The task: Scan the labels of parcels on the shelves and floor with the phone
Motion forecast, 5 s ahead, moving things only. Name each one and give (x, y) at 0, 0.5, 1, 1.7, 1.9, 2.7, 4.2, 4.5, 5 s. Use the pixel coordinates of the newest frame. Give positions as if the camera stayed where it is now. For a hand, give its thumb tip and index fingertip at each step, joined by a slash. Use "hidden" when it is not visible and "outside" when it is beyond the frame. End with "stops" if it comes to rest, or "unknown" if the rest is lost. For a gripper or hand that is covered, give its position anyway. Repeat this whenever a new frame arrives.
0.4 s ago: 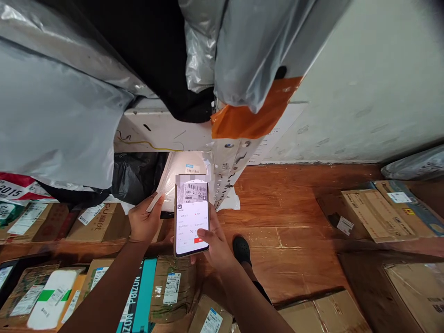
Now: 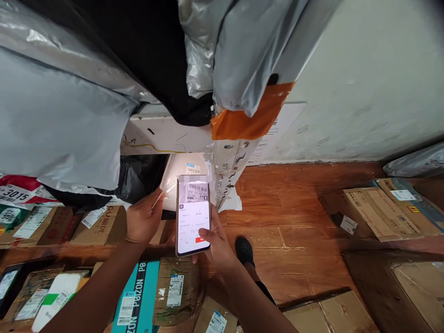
smartphone: (194, 215) (181, 223) (184, 235) (187, 238) (188, 238) (190, 238) (176, 262) (178, 256) (172, 250)
white padded mailer: (180, 177) (175, 177) (173, 179) (174, 179) (174, 180) (175, 180) (175, 181) (174, 180) (170, 181)
left hand: (160, 195)/(160, 189) (145, 192)/(146, 186) (145, 192)/(148, 192) (145, 191)/(146, 187) (145, 191)/(146, 188) (142, 189)/(144, 186) (141, 187)/(143, 182) (140, 186)/(142, 183) (136, 181)/(137, 176)
right hand: (196, 230)/(198, 202) (180, 247)/(187, 209) (186, 258)/(188, 220) (193, 266)/(193, 216) (192, 265)/(194, 216) (193, 264)/(195, 219) (175, 298)/(182, 241) (178, 289)/(184, 235) (170, 279)/(178, 228)

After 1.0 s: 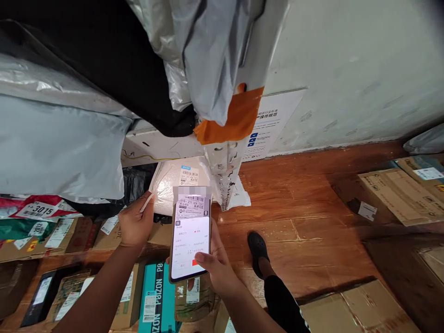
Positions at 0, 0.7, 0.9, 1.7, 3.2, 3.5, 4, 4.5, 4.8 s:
smartphone: (191, 234) (194, 237) (195, 237) (197, 237) (186, 260) (188, 254) (182, 249) (179, 223) (177, 224)
left hand: (153, 198)/(155, 197) (153, 197)/(154, 193) (153, 197)/(154, 193) (150, 195)/(151, 192) (149, 193)/(150, 188) (147, 192)/(150, 189) (144, 188)/(144, 183) (144, 188)/(141, 191) (144, 188)/(142, 192)
right hand: (193, 255)/(194, 220) (201, 262)/(199, 216) (200, 261)/(199, 216) (201, 260)/(201, 218) (187, 292)/(190, 240) (190, 284)/(192, 234) (182, 276)/(186, 228) (173, 244)/(183, 211) (172, 247)/(181, 214)

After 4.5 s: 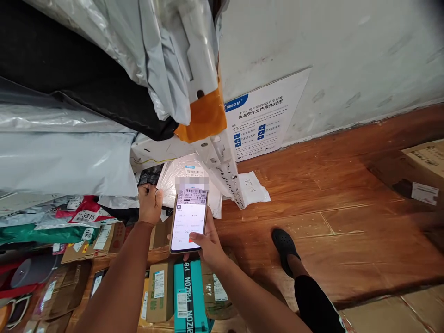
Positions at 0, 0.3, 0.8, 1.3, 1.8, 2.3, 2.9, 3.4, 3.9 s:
smartphone: (189, 217) (188, 218) (191, 221) (194, 224) (199, 236) (195, 240) (191, 237) (186, 226) (186, 228)
right hand: (184, 234)/(193, 207) (184, 237)/(191, 210) (188, 241)/(196, 209) (193, 244)/(197, 210) (208, 223)/(206, 216) (209, 222)/(199, 221) (206, 226)/(195, 223) (208, 219)/(193, 207) (209, 220)/(193, 208)

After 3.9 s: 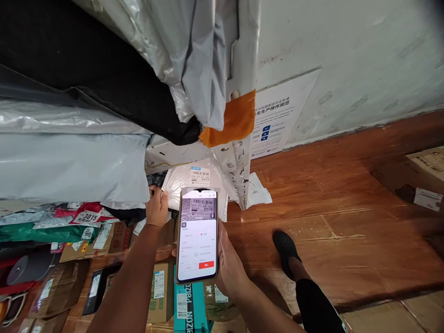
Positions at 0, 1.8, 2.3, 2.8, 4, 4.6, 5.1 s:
smartphone: (198, 235) hidden (198, 222) (201, 222) (182, 212) (187, 215) (188, 215)
white padded mailer: (194, 185) (194, 182) (194, 182) (194, 183) (199, 178) (187, 175) (188, 174)
left hand: (165, 192)/(164, 196) (165, 192)/(163, 197) (165, 192)/(164, 196) (165, 192)/(163, 197) (152, 171)/(156, 175) (150, 172)/(156, 175) (157, 169)/(154, 169)

